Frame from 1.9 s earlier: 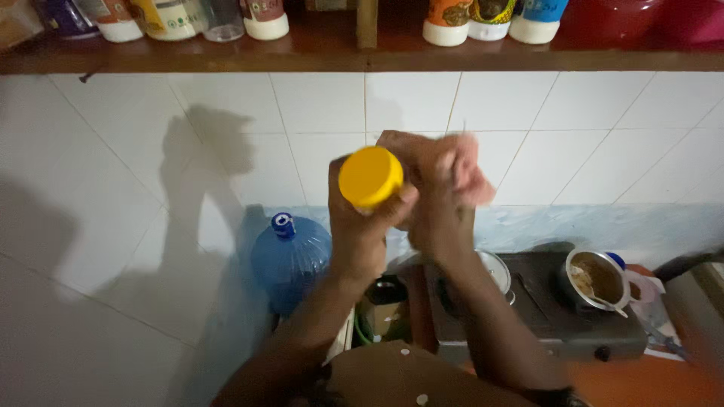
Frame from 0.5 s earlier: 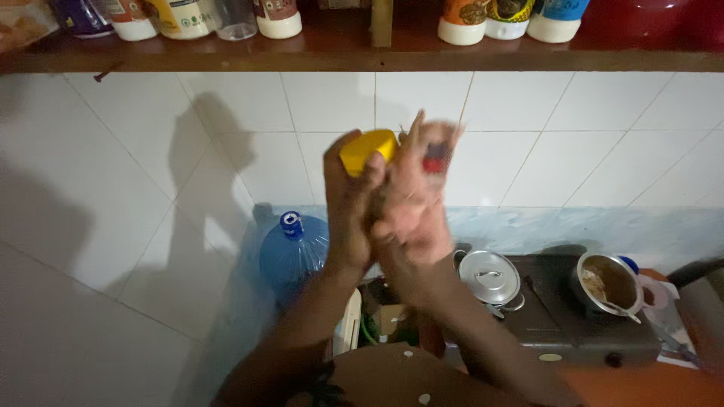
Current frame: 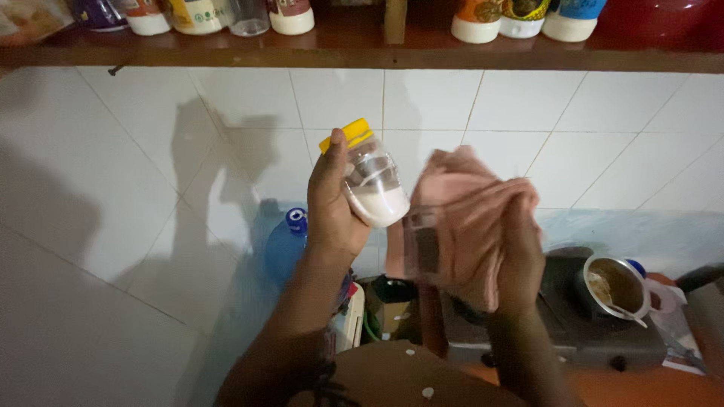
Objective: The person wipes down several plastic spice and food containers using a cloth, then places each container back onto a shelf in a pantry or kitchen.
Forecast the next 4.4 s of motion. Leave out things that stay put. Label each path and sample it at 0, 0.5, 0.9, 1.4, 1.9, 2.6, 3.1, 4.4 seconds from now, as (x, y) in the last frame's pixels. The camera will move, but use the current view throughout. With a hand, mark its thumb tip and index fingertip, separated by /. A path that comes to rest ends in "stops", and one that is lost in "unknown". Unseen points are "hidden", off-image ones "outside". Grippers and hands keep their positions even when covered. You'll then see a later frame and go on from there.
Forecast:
clear jar of white powder with yellow lid: (369, 175) (391, 177) (399, 194) (408, 214) (396, 203) (375, 199) (387, 196) (395, 211)
pink cloth: (462, 224) (539, 192) (421, 188) (426, 154) (438, 208) (438, 212) (447, 212) (466, 212)
left hand: (334, 141)/(357, 133) (424, 204)/(390, 144) (439, 228)/(420, 186) (437, 237)/(413, 176) (437, 229)/(406, 173) (405, 211)/(368, 166) (400, 207)/(370, 161) (405, 213)/(380, 190)
right hand: (509, 209)/(453, 172) (540, 199)/(492, 179) (400, 201)/(384, 179) (443, 143)/(404, 166) (430, 222)/(421, 189) (406, 242)/(395, 205) (408, 223)/(406, 195) (465, 201)/(444, 196)

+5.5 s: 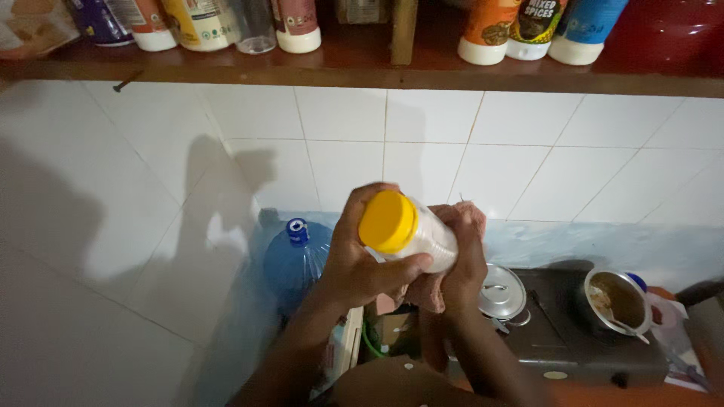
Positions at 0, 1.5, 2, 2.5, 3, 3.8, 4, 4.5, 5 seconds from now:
clear jar of white powder with yellow lid: (409, 232) outside outside outside outside stops
pink cloth: (450, 243) (379, 259) (389, 261) (388, 260) (395, 263) stops
left hand: (420, 255)/(392, 190) outside outside (386, 31)/outside (379, 72)/outside (383, 87)/(342, 23) (385, 89)/(341, 26) (386, 89)/(343, 31) outside
right hand: (469, 222)/(447, 216) (403, 234)/(372, 245) (405, 235)/(382, 255) (406, 239)/(384, 240) (405, 244)/(381, 237) (413, 237)/(385, 232) (408, 237)/(382, 230) (411, 236)/(391, 241) (411, 244)/(388, 238)

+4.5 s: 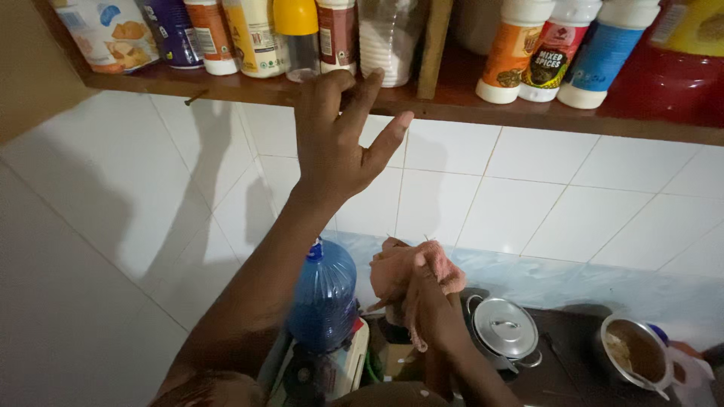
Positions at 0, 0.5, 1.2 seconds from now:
pink cloth: (407, 279) (410, 279) (426, 281)
left hand: (411, 121)/(378, 73) (547, 59)/outside (545, 48)/outside
right hand: (424, 252)/(404, 258) (423, 261)/(401, 255) (441, 262)/(417, 255)

